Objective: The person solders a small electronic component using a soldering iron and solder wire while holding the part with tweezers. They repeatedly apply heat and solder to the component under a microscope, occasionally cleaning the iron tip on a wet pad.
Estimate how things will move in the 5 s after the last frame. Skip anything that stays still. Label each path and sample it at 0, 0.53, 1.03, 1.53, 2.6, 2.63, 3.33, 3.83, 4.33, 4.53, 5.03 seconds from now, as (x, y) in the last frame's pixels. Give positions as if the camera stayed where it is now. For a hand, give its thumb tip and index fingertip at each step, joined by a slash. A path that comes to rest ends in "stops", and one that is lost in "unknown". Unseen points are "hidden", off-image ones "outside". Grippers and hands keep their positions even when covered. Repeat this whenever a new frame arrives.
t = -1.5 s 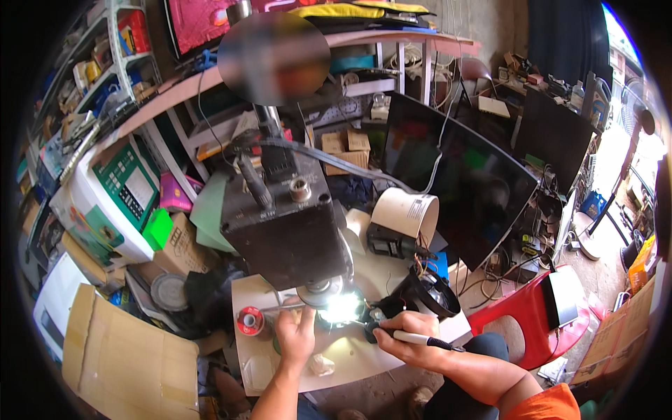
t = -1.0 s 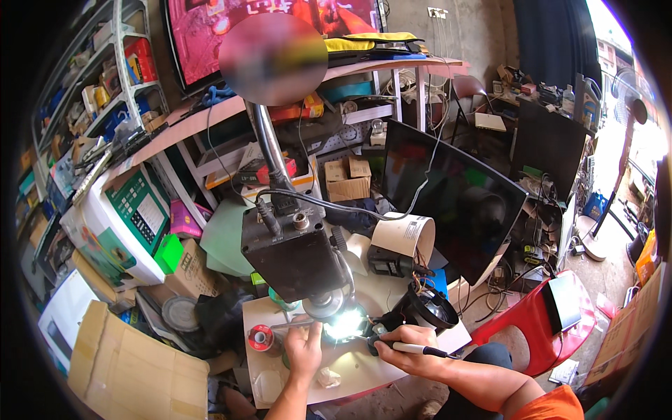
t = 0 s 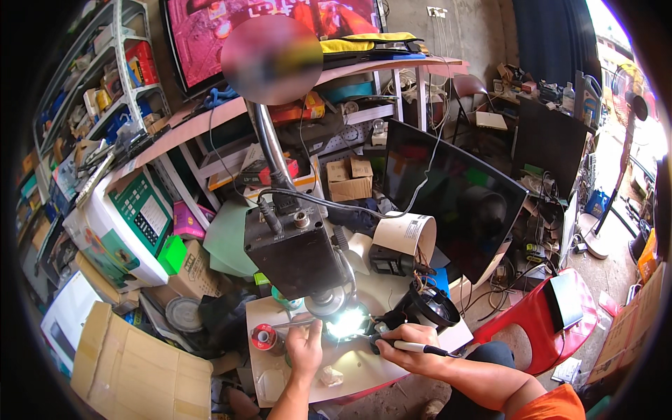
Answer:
curved metal tweezers: (297, 322) (296, 323) (296, 323) (296, 323) (276, 338) (276, 338) (275, 337) (280, 335) stops
soldering iron with white and black handle: (402, 344) (402, 345) (402, 346) (403, 344) (441, 317) (442, 317) (440, 329) (411, 377) (397, 378) stops
left hand: (319, 321)/(315, 315) (319, 322)/(314, 316) (319, 321)/(315, 316) (319, 322)/(314, 315) (297, 335)/(294, 326) (297, 335)/(294, 325) (295, 335)/(293, 324) (306, 332)/(301, 322) stops
right hand: (379, 349)/(386, 339) (379, 349)/(385, 341) (378, 349)/(386, 339) (379, 349)/(387, 341) (460, 301)/(452, 311) (460, 300)/(453, 311) (462, 313)/(452, 318) (427, 383)/(423, 371) (409, 387)/(408, 373) stops

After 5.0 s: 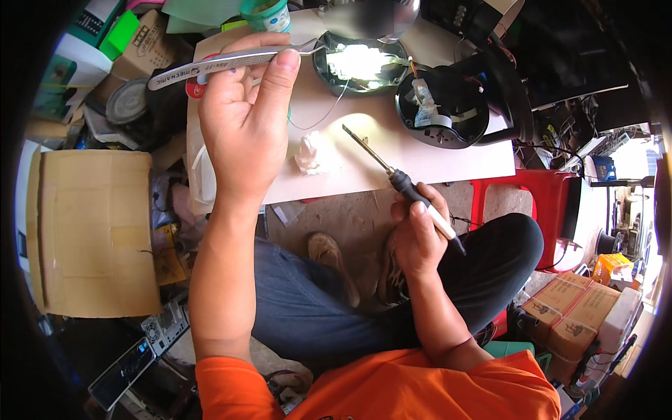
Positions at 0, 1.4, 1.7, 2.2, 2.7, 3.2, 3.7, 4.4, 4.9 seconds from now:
curved metal tweezers: (233, 61) (262, 146) (267, 146) (273, 140) stops
soldering iron with white and black handle: (403, 186) (433, 208) (434, 210) (425, 209) stops
left hand: (295, 60)/(286, 41) (300, 149)/(302, 133) (302, 146)/(300, 129) (304, 138)/(301, 121) (305, 141)/(304, 123) stops
right hand: (419, 211)/(419, 186) (461, 233)/(453, 212) (465, 234)/(454, 214) (458, 232)/(446, 212) stops

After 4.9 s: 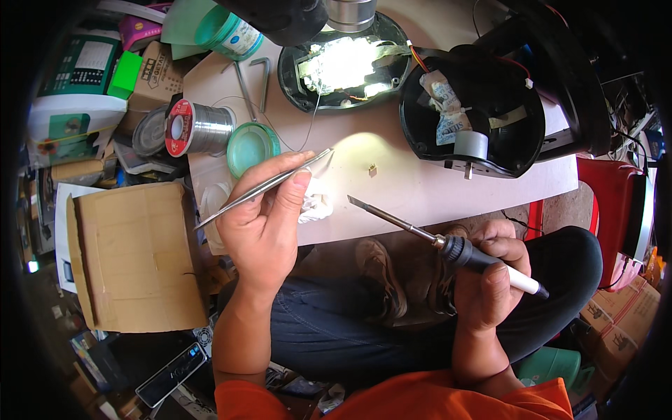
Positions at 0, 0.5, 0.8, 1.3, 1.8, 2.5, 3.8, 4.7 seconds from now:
curved metal tweezers: (266, 187) (266, 201) (265, 205) (270, 204) (270, 203) (274, 207) (263, 196) (269, 195)
left hand: (301, 178)/(298, 155) (302, 190)/(302, 172) (302, 190)/(303, 174) (306, 193)/(306, 174) (307, 191)/(306, 170) (309, 194)/(306, 174) (302, 190)/(295, 166) (306, 192)/(300, 167)
right hand: (496, 278)/(483, 246) (502, 273)/(487, 243) (503, 266)/(489, 241) (497, 264)/(487, 238) (496, 266)/(486, 240) unknown

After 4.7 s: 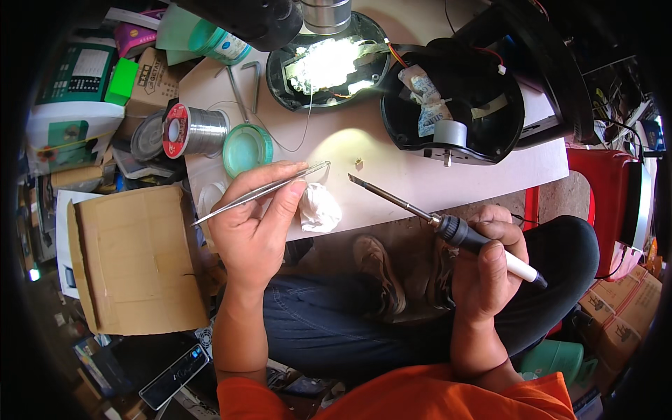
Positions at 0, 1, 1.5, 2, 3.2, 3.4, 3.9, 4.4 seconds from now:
curved metal tweezers: (261, 192) (250, 191) (231, 172) hidden (302, 236) stops
soldering iron with white and black handle: (448, 228) (457, 226) (472, 223) (461, 225) (484, 219) (482, 218) stops
left hand: (297, 189)/(290, 165) (287, 182)/(280, 157) (275, 165)/(266, 140) unknown
right hand: (490, 253)/(478, 230) (496, 252)/(485, 227) (515, 251)/(498, 225) (504, 251)/(488, 225) (531, 233)/(518, 227) (528, 233)/(516, 227) (527, 239)/(517, 228) (527, 240)/(515, 229)

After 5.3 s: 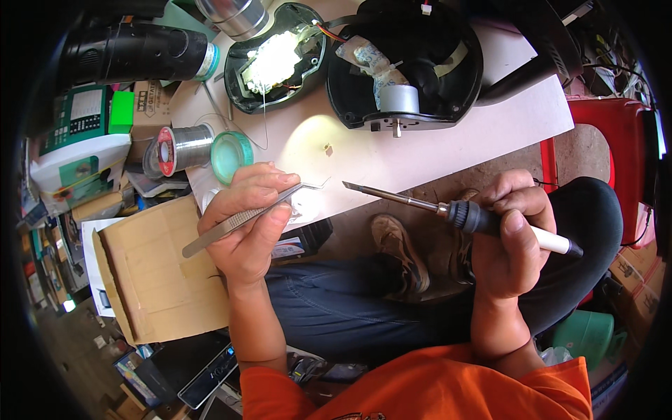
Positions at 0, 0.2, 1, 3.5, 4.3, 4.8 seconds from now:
curved metal tweezers: (252, 214) (253, 215) (253, 213) (250, 191) stops
soldering iron with white and black handle: (461, 214) (456, 213) (452, 214) (444, 209) stops
left hand: (286, 213)/(269, 192) (289, 216)/(268, 190) (288, 210)/(269, 185) (270, 193)/(270, 172) stops
right hand: (516, 222)/(500, 212) (507, 221)/(495, 213) (499, 218)/(489, 211) (488, 218)/(479, 207) stops

